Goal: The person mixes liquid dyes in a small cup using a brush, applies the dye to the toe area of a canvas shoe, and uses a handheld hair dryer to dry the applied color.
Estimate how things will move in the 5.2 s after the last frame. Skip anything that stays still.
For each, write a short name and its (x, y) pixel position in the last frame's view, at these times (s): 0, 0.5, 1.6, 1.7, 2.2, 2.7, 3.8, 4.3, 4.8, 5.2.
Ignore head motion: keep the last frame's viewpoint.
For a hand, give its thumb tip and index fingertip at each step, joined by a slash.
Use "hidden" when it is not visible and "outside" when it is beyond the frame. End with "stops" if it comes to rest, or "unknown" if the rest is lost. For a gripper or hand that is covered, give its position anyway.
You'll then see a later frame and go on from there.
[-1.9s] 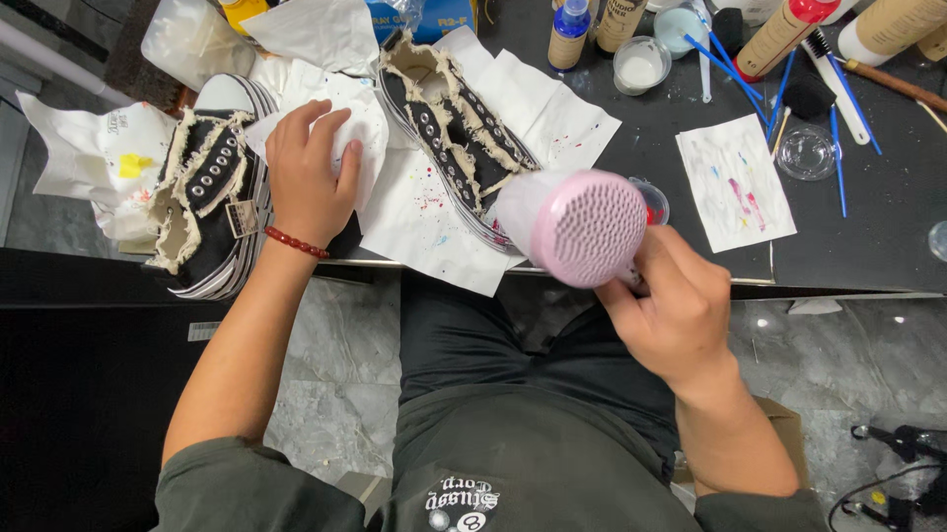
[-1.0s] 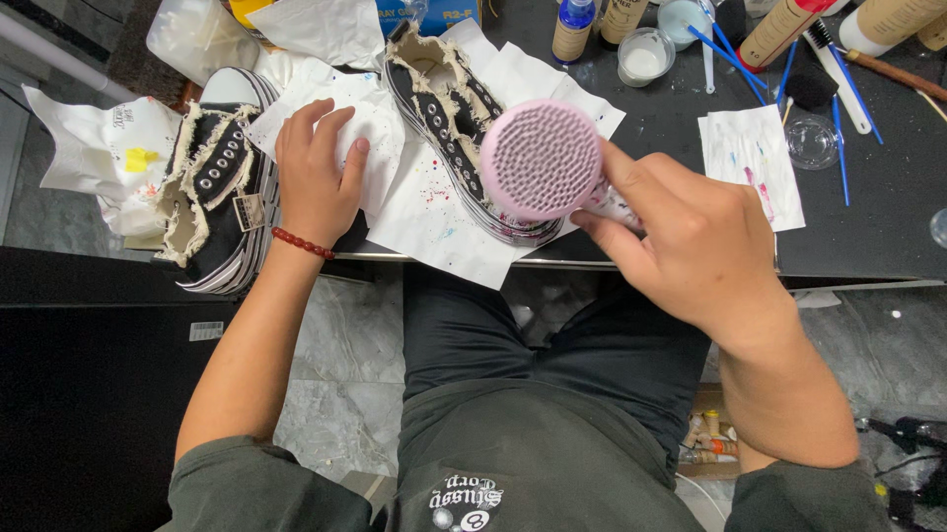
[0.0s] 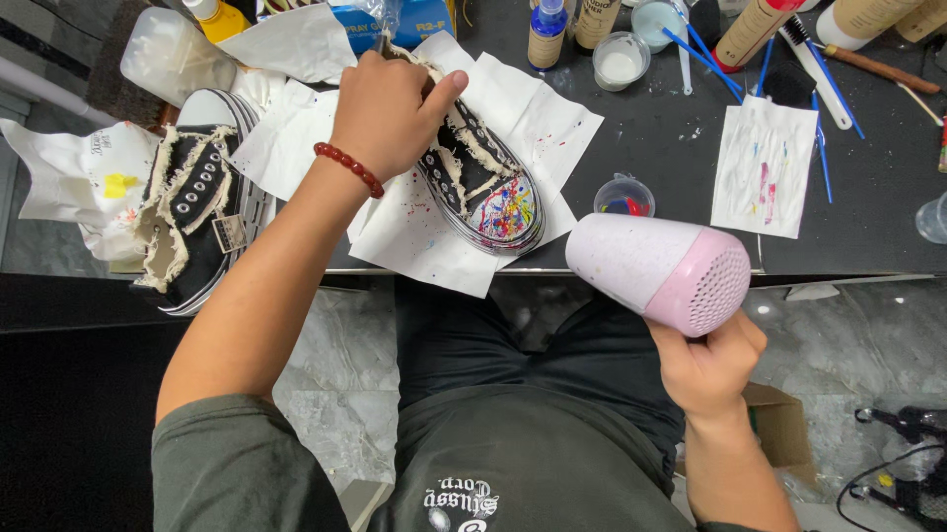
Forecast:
pink and white hair dryer: (661, 273) (649, 290) (549, 314) (521, 342) (558, 311) (611, 293) (518, 324) (483, 343) (529, 251) (521, 234)
black canvas shoe with paint-splattered toe: (466, 155) (460, 140) (435, 140) (436, 139) (425, 144) (411, 162) (434, 173) (431, 177) (468, 199) (468, 199)
left hand: (454, 80)/(421, 106) (428, 65)/(407, 106) (404, 78)/(412, 108) (408, 77)/(414, 108) (418, 79)/(405, 118) (440, 78)/(416, 116) (464, 79)/(442, 115) (464, 84)/(444, 116) (339, 143)/(316, 108) (338, 190)/(312, 138)
right hand: (648, 300)/(676, 278) (647, 318)/(666, 297) (568, 323)/(582, 290) (563, 325)/(571, 298) (574, 324)/(590, 291) (611, 321)/(628, 299) (551, 340)/(552, 306) (541, 353)/(527, 319) (572, 290)/(585, 245) (565, 287)/(561, 220)

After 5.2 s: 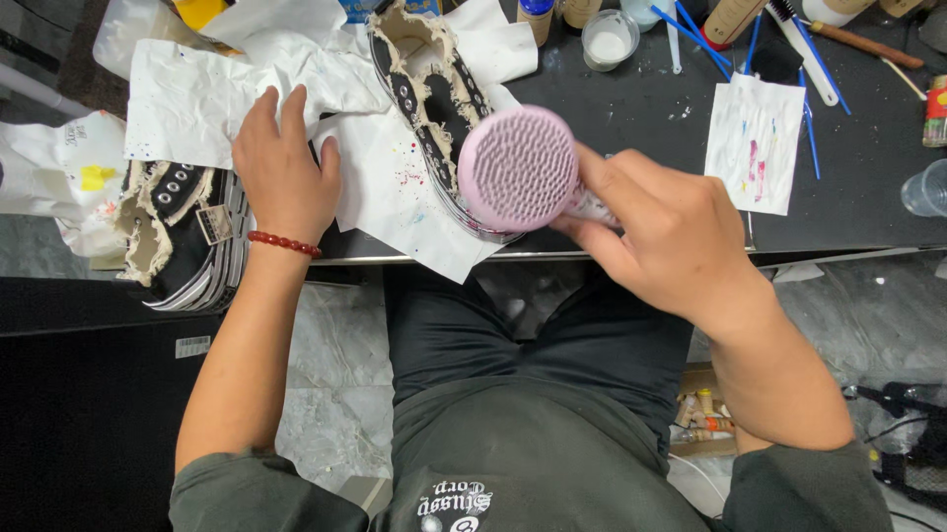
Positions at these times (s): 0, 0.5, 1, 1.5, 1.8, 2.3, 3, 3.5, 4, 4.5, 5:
pink and white hair dryer: (522, 171) (635, 165) (598, 218) (660, 280) (661, 286) (674, 267) (658, 187) (664, 233) (682, 232) (668, 254) (607, 299)
black canvas shoe with paint-splattered toe: (440, 106) (440, 106) (440, 106) (440, 106) (440, 106) (440, 106) (440, 106) (440, 106) (448, 124) (432, 98) (431, 110)
left hand: (328, 146)/(296, 90) (308, 130)/(301, 100) (339, 126)/(311, 78) (344, 123)/(306, 75) (339, 125)/(311, 79) (330, 119)/(292, 76) (318, 125)/(290, 78) (366, 59)/(344, 20) (432, 10)/(410, 39) outside/(405, 22) (392, 36)/(413, 49)
right hand: (569, 226)/(564, 153) (642, 227)/(671, 196) (628, 256)/(645, 227) (659, 308)/(681, 287) (658, 312)/(676, 293) (656, 298)/(676, 279) (644, 236)/(666, 219) (643, 264)/(662, 246) (656, 265)/(678, 244) (654, 289)/(676, 260) (623, 298)/(647, 269)

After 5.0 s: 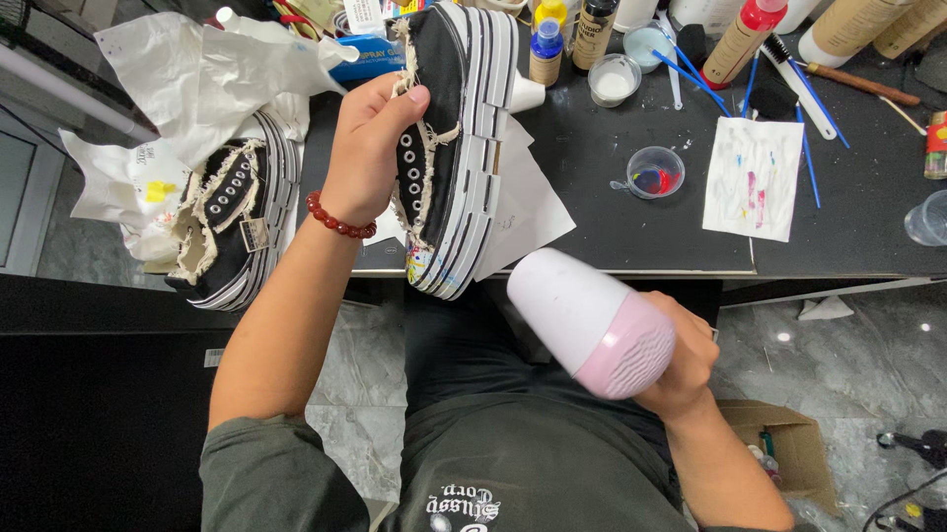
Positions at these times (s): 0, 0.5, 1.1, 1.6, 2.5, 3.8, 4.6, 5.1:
pink and white hair dryer: (592, 324) (628, 302) (627, 314) (615, 303) (883, 178) (806, 260) stops
black canvas shoe with paint-splattered toe: (451, 148) (455, 149) (465, 183) (473, 186) (520, 172) (593, 312) (693, 366) (675, 376)
white tissue with red spots: (525, 93) (525, 93) (525, 93) (525, 93) (525, 93) (525, 93) (452, 67) (510, 145)
left hand: (419, 94)/(435, 105) (432, 111)/(445, 119) (458, 96)/(431, 126) (476, 102)/(454, 136) (484, 78)/(458, 113) (654, 310)/(638, 282) (471, 130)/(467, 118) (514, 199)/(511, 199)
right hand: (608, 329)/(629, 302) (630, 319)/(650, 295) (626, 328)/(646, 310) (621, 319)/(646, 294) (841, 236)/(913, 211) (683, 301)/(661, 241) (788, 413)/(782, 393) (769, 411)/(767, 393)

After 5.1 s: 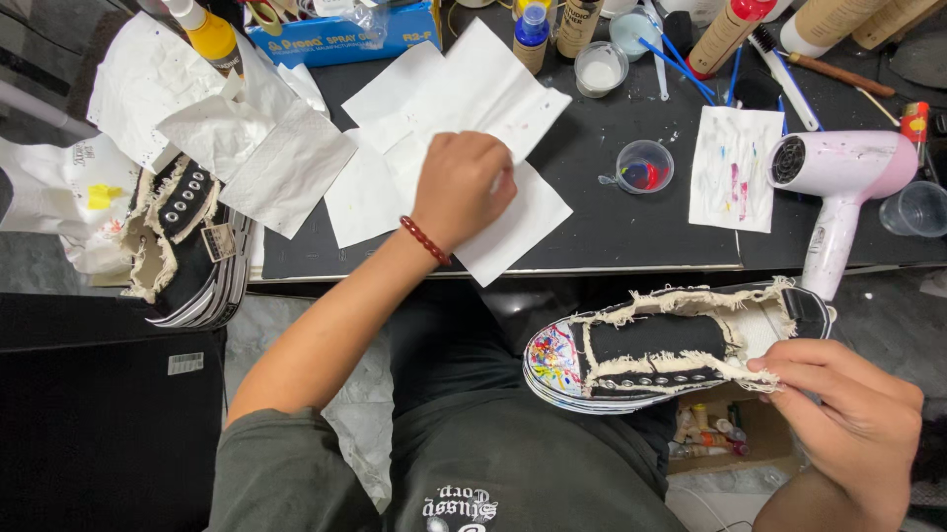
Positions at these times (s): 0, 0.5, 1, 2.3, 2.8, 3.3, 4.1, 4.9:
black canvas shoe with paint-splattered toe: (673, 349) (667, 343) (672, 331) (663, 327) (660, 319) (655, 326) (655, 320) (641, 315)
white tissue with red spots: (496, 100) (537, 128) (542, 137) stops
white tissue with red and blue speckles: (289, 170) (289, 170) (306, 147) (341, 174) (315, 194) (409, 250) (414, 250) (410, 243)
left hand: (503, 168)/(500, 168) (570, 192)/(571, 151) (313, 200)/(317, 184) (304, 165)/(292, 139) (382, 221)/(379, 175) (379, 211)/(369, 176) (338, 236)/(334, 215) (345, 251)/(348, 270)
right hand: (770, 381)/(768, 362) (769, 369)/(765, 353) (772, 362)/(773, 351) (763, 353)/(763, 350) (755, 343)/(756, 343) (751, 348)/(753, 350) (756, 346)/(757, 344) (739, 335)/(742, 336)

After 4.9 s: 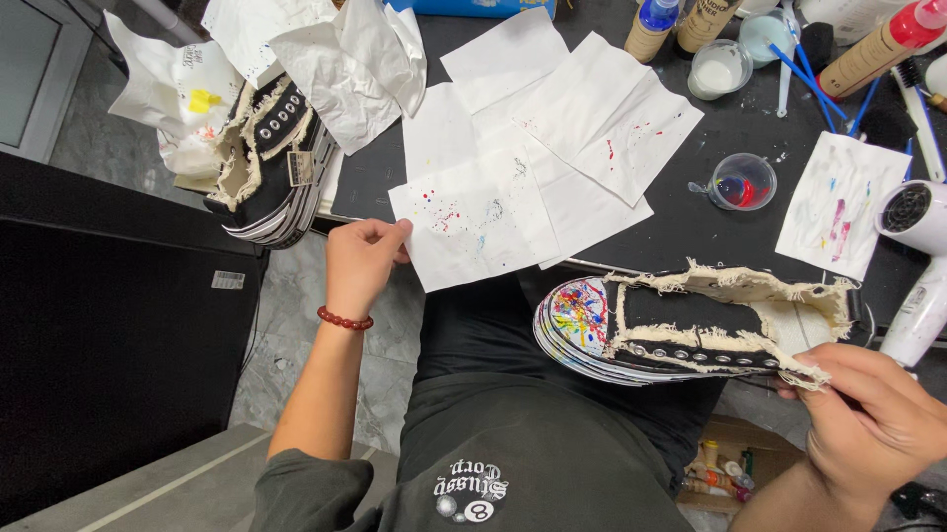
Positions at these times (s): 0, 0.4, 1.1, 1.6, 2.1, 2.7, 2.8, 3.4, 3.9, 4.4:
black canvas shoe with paint-splattered toe: (695, 325) (703, 335) (714, 339) (711, 341) (711, 339) (708, 333) (707, 333) (712, 332) (714, 326) (707, 321)
white tissue with red and blue speckles: (471, 217) (472, 197) (495, 195) stops
crumpled white tissue: (392, 56) (392, 56) (468, 21) (477, 39) (484, 55) (484, 48) (493, 46) (493, 54) stops
wrinkled white tissue: (333, 81) (333, 81) (333, 81) (333, 81) (333, 81) (333, 81) (333, 81) (365, 14) outside (434, 122)
left hand: (403, 218)/(401, 237) (402, 156)/(380, 159) (368, 6)/outside (412, 50)/(395, 37) (413, 59)/(418, 48) (477, 69)/(456, 62) (491, 84)/(467, 67) (435, 49)/outside outside (452, 194)/(433, 175)
right hand: (801, 361)/(805, 362) (815, 373)/(816, 374) (828, 379)/(832, 375) (829, 385)/(832, 372) (829, 385)/(827, 373) (824, 380)/(824, 368) (820, 377)/(821, 369) (828, 373)/(831, 359) (828, 366)/(832, 353) (826, 362)/(829, 347)

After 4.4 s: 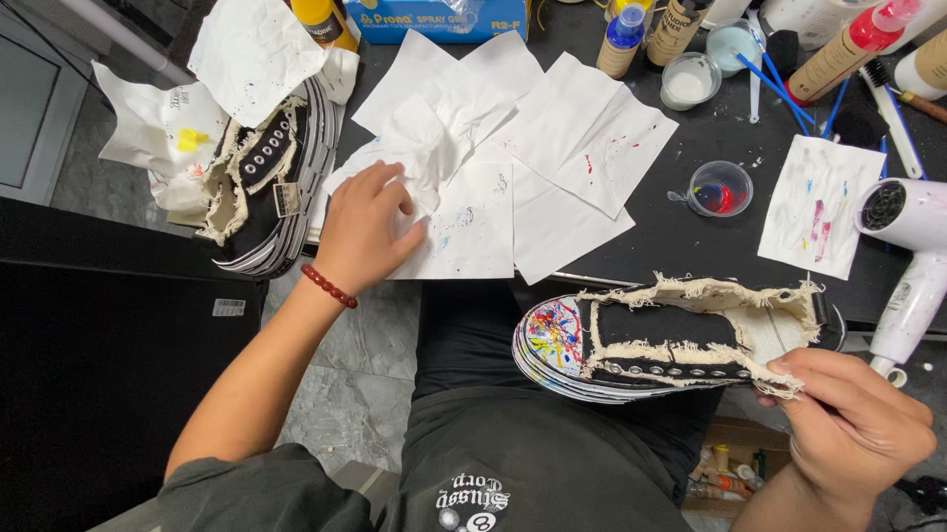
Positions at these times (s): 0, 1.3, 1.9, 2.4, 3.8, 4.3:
pink and white hair dryer: (911, 226) (911, 226) (911, 226) (911, 226) outside (908, 346)
black canvas shoe with paint-splattered toe: (673, 338) (523, 192) (513, 143) (513, 111) (462, 153) (528, 153)
wrinkled white tissue: (397, 160) (378, 204) stops
left hand: (422, 224)/(402, 207) (529, 228)/(519, 174) (554, 149)/(524, 140) (526, 109)/(496, 89) (504, 196)/(527, 73) (536, 241)/(526, 144)
right hand: (785, 373)/(786, 359) (615, 174)/(606, 159) (585, 100)/(588, 92) (606, 70)/(605, 66) outside (866, 408)/outside

